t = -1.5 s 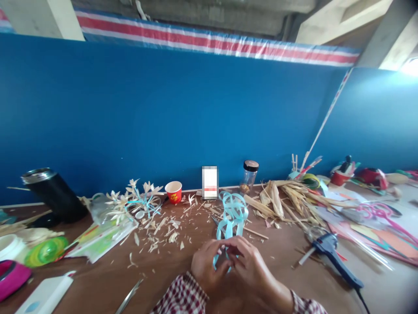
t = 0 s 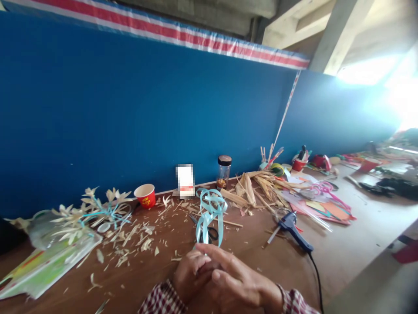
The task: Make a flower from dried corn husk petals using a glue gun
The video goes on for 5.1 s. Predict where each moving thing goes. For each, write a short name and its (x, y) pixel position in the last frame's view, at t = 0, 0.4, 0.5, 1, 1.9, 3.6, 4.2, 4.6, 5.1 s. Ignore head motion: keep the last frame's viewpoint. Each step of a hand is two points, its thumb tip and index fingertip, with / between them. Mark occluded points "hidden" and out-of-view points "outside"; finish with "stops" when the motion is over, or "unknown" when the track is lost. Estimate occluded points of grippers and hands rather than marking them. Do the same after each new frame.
bunch of dried corn husks: (265, 181) (265, 181) (265, 181) (265, 181) (265, 181) (267, 178) (263, 169) (258, 171) (269, 171)
left hand: (216, 271)/(213, 275) (217, 270)/(216, 276) (216, 270)/(218, 276) (184, 242)/(188, 239) (189, 237)/(173, 221) (190, 242)/(180, 224) (191, 241)/(182, 226) (192, 241)/(184, 226) (192, 244)/(194, 242)
right hand: (217, 277)/(202, 247) (226, 291)/(207, 251) (228, 292)/(209, 252) (272, 232)/(261, 223) (310, 216)/(311, 214) (262, 183)/(261, 180) (271, 170)/(268, 170) (269, 173)/(268, 174) (279, 174)/(277, 175)

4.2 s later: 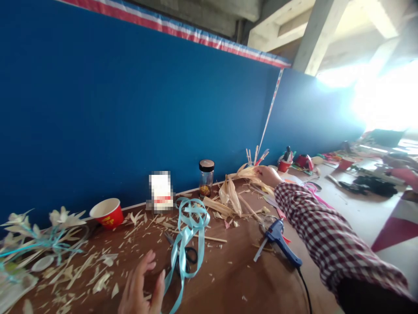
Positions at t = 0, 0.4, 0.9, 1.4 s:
bunch of dried corn husks: (250, 174) (244, 176) (255, 176) (250, 188)
left hand: (162, 273)/(151, 253) (163, 272)/(154, 253) (164, 276)/(167, 272) (172, 277)/(175, 267)
right hand: (257, 174)/(255, 173) (256, 177)/(254, 178) (266, 178)/(264, 179) (225, 203)/(223, 201)

